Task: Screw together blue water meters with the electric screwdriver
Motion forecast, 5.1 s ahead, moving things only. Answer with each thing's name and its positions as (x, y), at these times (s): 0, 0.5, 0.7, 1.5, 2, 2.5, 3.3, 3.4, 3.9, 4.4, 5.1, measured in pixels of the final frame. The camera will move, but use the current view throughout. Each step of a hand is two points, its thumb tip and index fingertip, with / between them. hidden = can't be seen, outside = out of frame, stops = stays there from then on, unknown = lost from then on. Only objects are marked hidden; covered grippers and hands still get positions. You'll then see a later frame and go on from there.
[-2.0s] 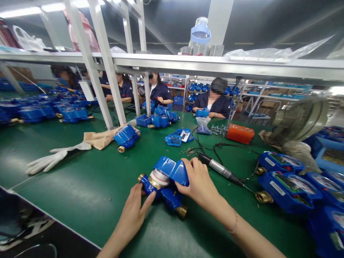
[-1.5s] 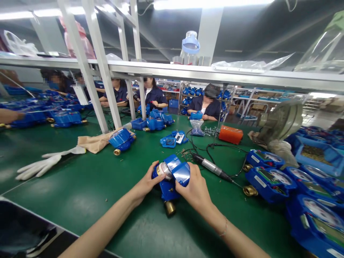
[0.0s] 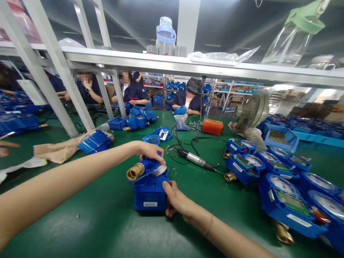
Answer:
black and silver electric screwdriver: (196, 160) (196, 160) (196, 160) (196, 144) (195, 134) (187, 135) (180, 144) (180, 144) (180, 144) (180, 144) (177, 144)
left hand: (166, 165)/(162, 161) (166, 175)/(163, 165) (171, 168)/(166, 165) (164, 161)/(168, 155) (163, 158)/(165, 155) (163, 159)/(164, 154) (163, 161)/(163, 156) (163, 161)/(163, 156) (162, 161)/(162, 156) (163, 162)/(164, 157) (164, 162)/(166, 158)
right hand: (165, 181)/(164, 186) (162, 181)/(161, 186) (162, 181)/(162, 185) (195, 153)/(196, 149) (188, 128)/(192, 127) (175, 136)/(178, 133) (168, 143)/(172, 144) (168, 143)/(172, 144) (168, 145)/(172, 141) (169, 146)/(172, 145) (167, 147)/(169, 144)

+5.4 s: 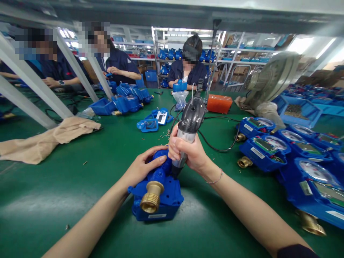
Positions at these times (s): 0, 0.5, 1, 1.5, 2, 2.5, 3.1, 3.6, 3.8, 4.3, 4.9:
blue water meter with brass fittings: (157, 188) (157, 189) (159, 189) (160, 189) (163, 188) (165, 188) (163, 188) (161, 188) (164, 192) (165, 192) (163, 192)
black and silver electric screwdriver: (187, 136) (184, 136) (187, 135) (190, 136) (193, 137) (199, 135) (190, 138) (186, 136) (186, 135) (187, 134) (183, 135)
left hand: (166, 157)/(168, 148) (166, 157)/(168, 148) (166, 158)/(169, 148) (153, 208)/(142, 170) (150, 189)/(143, 174) (151, 190)/(143, 175) (152, 191)/(144, 175) (152, 190)/(144, 175) (154, 190)/(147, 175) (161, 194)/(153, 178) (156, 192)/(148, 176)
right hand: (171, 139)/(175, 136) (168, 140)/(170, 131) (173, 138)/(178, 135) (176, 140)/(177, 132) (178, 143)/(179, 134) (183, 136)/(185, 128) (173, 144)/(178, 134) (172, 143)/(175, 135) (168, 142)/(169, 130) (170, 138)/(175, 135) (166, 140)/(168, 129)

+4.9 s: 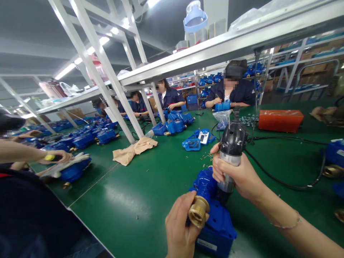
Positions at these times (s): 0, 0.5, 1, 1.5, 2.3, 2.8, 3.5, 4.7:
blue water meter with brass fittings: (211, 214) (215, 212) (213, 211) (215, 211) (214, 212) (216, 214) (215, 213) (228, 227)
black and silver electric screwdriver: (230, 159) (242, 163) (251, 162) (240, 161) (244, 158) (291, 169) (267, 189) (309, 161)
left hand: (204, 212)/(196, 194) (208, 219)/(199, 198) (206, 220)/(198, 198) (207, 220)/(199, 199) (207, 218)/(198, 198) (207, 218)/(199, 197) (209, 220)/(200, 198) (228, 230)/(215, 200)
right hand: (213, 162)/(214, 152) (223, 166)/(228, 162) (232, 164)/(233, 156) (224, 165)/(226, 159) (227, 162)/(230, 158) (261, 171)/(260, 160) (239, 189)/(245, 184) (276, 157)/(279, 148)

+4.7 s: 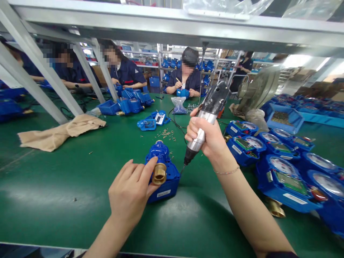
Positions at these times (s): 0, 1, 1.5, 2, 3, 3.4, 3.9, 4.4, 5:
blue water meter with brass fittings: (162, 173) (162, 172) (160, 169) (155, 171) stops
black and silver electric screwdriver: (205, 121) (208, 115) (199, 96) (136, 112) (132, 135) (127, 132) (143, 114) (152, 131) (155, 133)
left hand: (163, 176)/(156, 158) (175, 163)/(170, 152) (164, 161)/(166, 151) (143, 172)/(157, 148) (139, 177)/(151, 158) (141, 174)/(150, 160) (142, 173)/(156, 151) stops
right hand: (191, 119)/(195, 114) (194, 114)/(199, 110) (181, 100)/(191, 88) (119, 121)/(124, 114) (117, 147)/(122, 141) (109, 144)/(116, 139) (126, 125)/(133, 115) (136, 143)/(138, 132) (138, 144)/(144, 138)

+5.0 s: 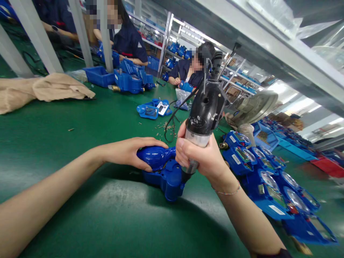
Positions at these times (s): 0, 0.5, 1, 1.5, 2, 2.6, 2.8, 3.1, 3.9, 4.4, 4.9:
black and silver electric screwdriver: (198, 135) (188, 132) (192, 136) (193, 141) (194, 148) (198, 141) (194, 136) (194, 136) (195, 134) (194, 135) (199, 131)
right hand: (173, 143)/(179, 137) (168, 147)/(173, 138) (171, 149)/(172, 138) (171, 147)/(177, 140) (169, 159)/(173, 143) (175, 148)/(179, 135) (175, 145)/(176, 129) (176, 145)/(181, 136) (176, 143)/(180, 135) (173, 146)/(179, 138) (180, 141)/(188, 135)

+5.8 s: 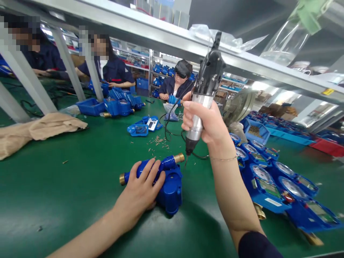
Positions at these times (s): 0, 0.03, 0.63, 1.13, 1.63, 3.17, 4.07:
blue water meter with brass fittings: (160, 185) (160, 185) (149, 193) (138, 170) (136, 159) (137, 165) (136, 162)
black and silver electric screwdriver: (202, 102) (204, 105) (190, 151) (187, 148) (190, 152) stops
blue meter display cover: hidden hidden hidden (148, 161) (146, 143) (139, 119) (144, 126)
left hand: (153, 192)/(165, 173) (152, 194)/(165, 173) (131, 209)/(145, 178) (138, 158)/(143, 159) (134, 143)/(134, 144) (150, 132)/(151, 114) (141, 135)/(141, 137)
right hand: (182, 107)/(187, 102) (185, 107)/(189, 104) (183, 144)/(182, 144) (185, 148)/(187, 146) (157, 158)/(158, 141) (140, 184)/(152, 142) (142, 179)/(153, 142)

